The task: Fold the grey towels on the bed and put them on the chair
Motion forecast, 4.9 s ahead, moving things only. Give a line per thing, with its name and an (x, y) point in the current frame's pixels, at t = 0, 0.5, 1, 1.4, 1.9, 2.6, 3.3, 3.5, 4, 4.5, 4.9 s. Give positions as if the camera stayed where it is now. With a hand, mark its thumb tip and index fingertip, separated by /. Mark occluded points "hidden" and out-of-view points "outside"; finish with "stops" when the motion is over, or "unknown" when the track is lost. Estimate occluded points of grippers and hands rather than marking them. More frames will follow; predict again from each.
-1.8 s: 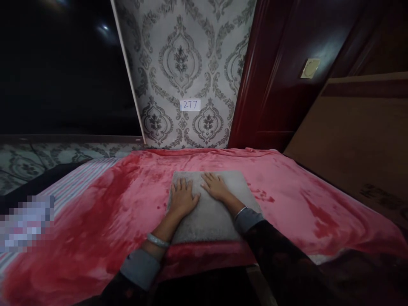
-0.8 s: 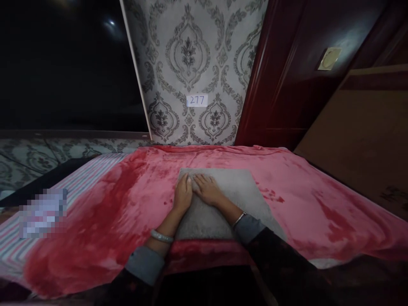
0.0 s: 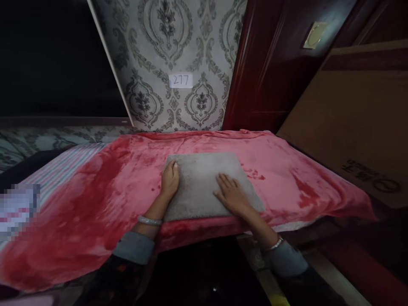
left hand: (175, 164)/(177, 160) (196, 184)/(191, 170) (198, 213)/(190, 193) (178, 206)/(175, 193) (194, 183)/(186, 170) (187, 162)/(182, 158) (195, 173)/(191, 162) (192, 173)/(189, 162) (186, 171)/(183, 161) stops

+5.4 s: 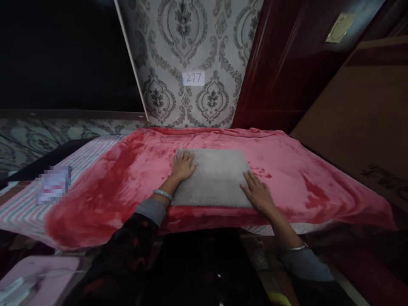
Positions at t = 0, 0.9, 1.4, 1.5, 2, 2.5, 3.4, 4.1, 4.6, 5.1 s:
grey towel: (212, 177) (212, 177) (212, 177) (213, 175) (213, 176) (215, 178) (223, 145) (209, 177) stops
left hand: (195, 163)/(193, 155) (196, 197)/(194, 181) (186, 207)/(190, 189) (180, 206)/(186, 187) (170, 193)/(179, 179) (172, 185)/(185, 174) (173, 140)/(174, 134) (185, 156)/(183, 147) (193, 167)/(188, 157) (189, 166)/(184, 156)
right hand: (241, 184)/(242, 174) (229, 187)/(227, 176) (239, 208)/(237, 189) (246, 206)/(243, 188) (259, 198)/(252, 180) (256, 186)/(246, 176) (267, 143)/(265, 146) (233, 157)/(233, 150) (214, 168)/(216, 159) (234, 164)/(236, 157)

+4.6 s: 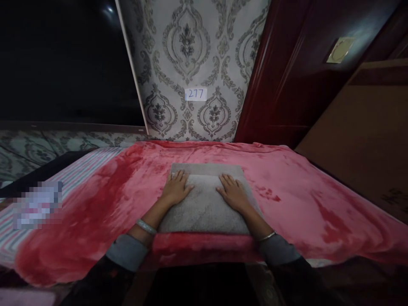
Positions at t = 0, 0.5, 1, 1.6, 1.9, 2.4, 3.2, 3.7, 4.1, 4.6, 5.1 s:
left hand: (194, 185)/(189, 173) (189, 184)/(185, 172) (188, 182)/(184, 171) (186, 181)/(184, 173) (203, 205)/(203, 189) (202, 203)/(200, 188) (198, 214)/(200, 199) (181, 189)/(182, 178) (181, 190)/(181, 179) (185, 183)/(187, 174) (199, 176)/(199, 169)
right hand: (217, 187)/(219, 177) (238, 183)/(241, 174) (221, 188)/(222, 176) (236, 186)/(237, 175) (212, 198)/(211, 184) (215, 198)/(216, 185) (246, 209)/(245, 197) (186, 192)/(185, 179) (223, 185)/(225, 174) (223, 179)/(223, 170) (214, 175)/(216, 168)

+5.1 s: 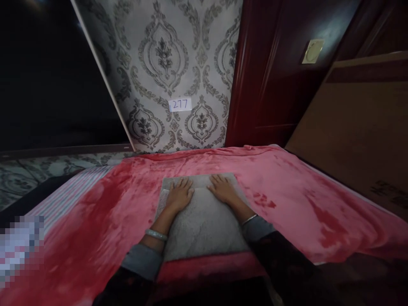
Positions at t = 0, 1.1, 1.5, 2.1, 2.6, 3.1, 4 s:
left hand: (192, 190)/(192, 182) (164, 190)/(164, 181) (164, 190)/(163, 181) (180, 207)/(177, 193) (180, 206)/(177, 192) (180, 206)/(178, 192) (160, 229)/(165, 215)
right hand: (208, 186)/(209, 178) (228, 180)/(230, 174) (218, 194)/(220, 183) (220, 193)/(222, 182) (199, 228)/(200, 208) (241, 226)/(241, 210) (184, 230)/(184, 210)

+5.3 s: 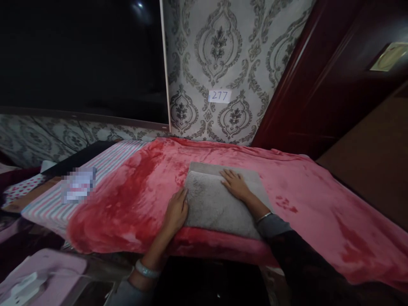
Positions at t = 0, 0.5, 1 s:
left hand: (184, 201)/(188, 189) (183, 200)/(187, 189) (211, 188)/(208, 176)
right hand: (222, 181)/(220, 173) (249, 189)/(248, 180) (249, 188)/(251, 180)

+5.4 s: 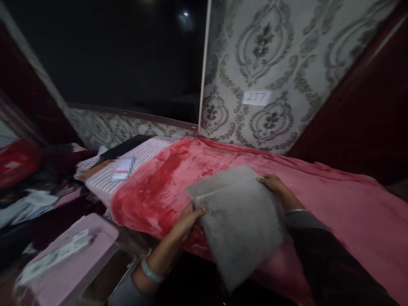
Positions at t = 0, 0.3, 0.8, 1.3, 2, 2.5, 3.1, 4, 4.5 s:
grey towel: (238, 219) (242, 202) (246, 207) stops
left hand: (209, 210)/(206, 203) (219, 216)/(215, 212) (238, 217)/(240, 205) (232, 228)/(240, 210) (226, 222)/(232, 204) (220, 221)/(230, 204) (229, 220)/(235, 207) (261, 265)/(267, 240) (220, 240)/(227, 221)

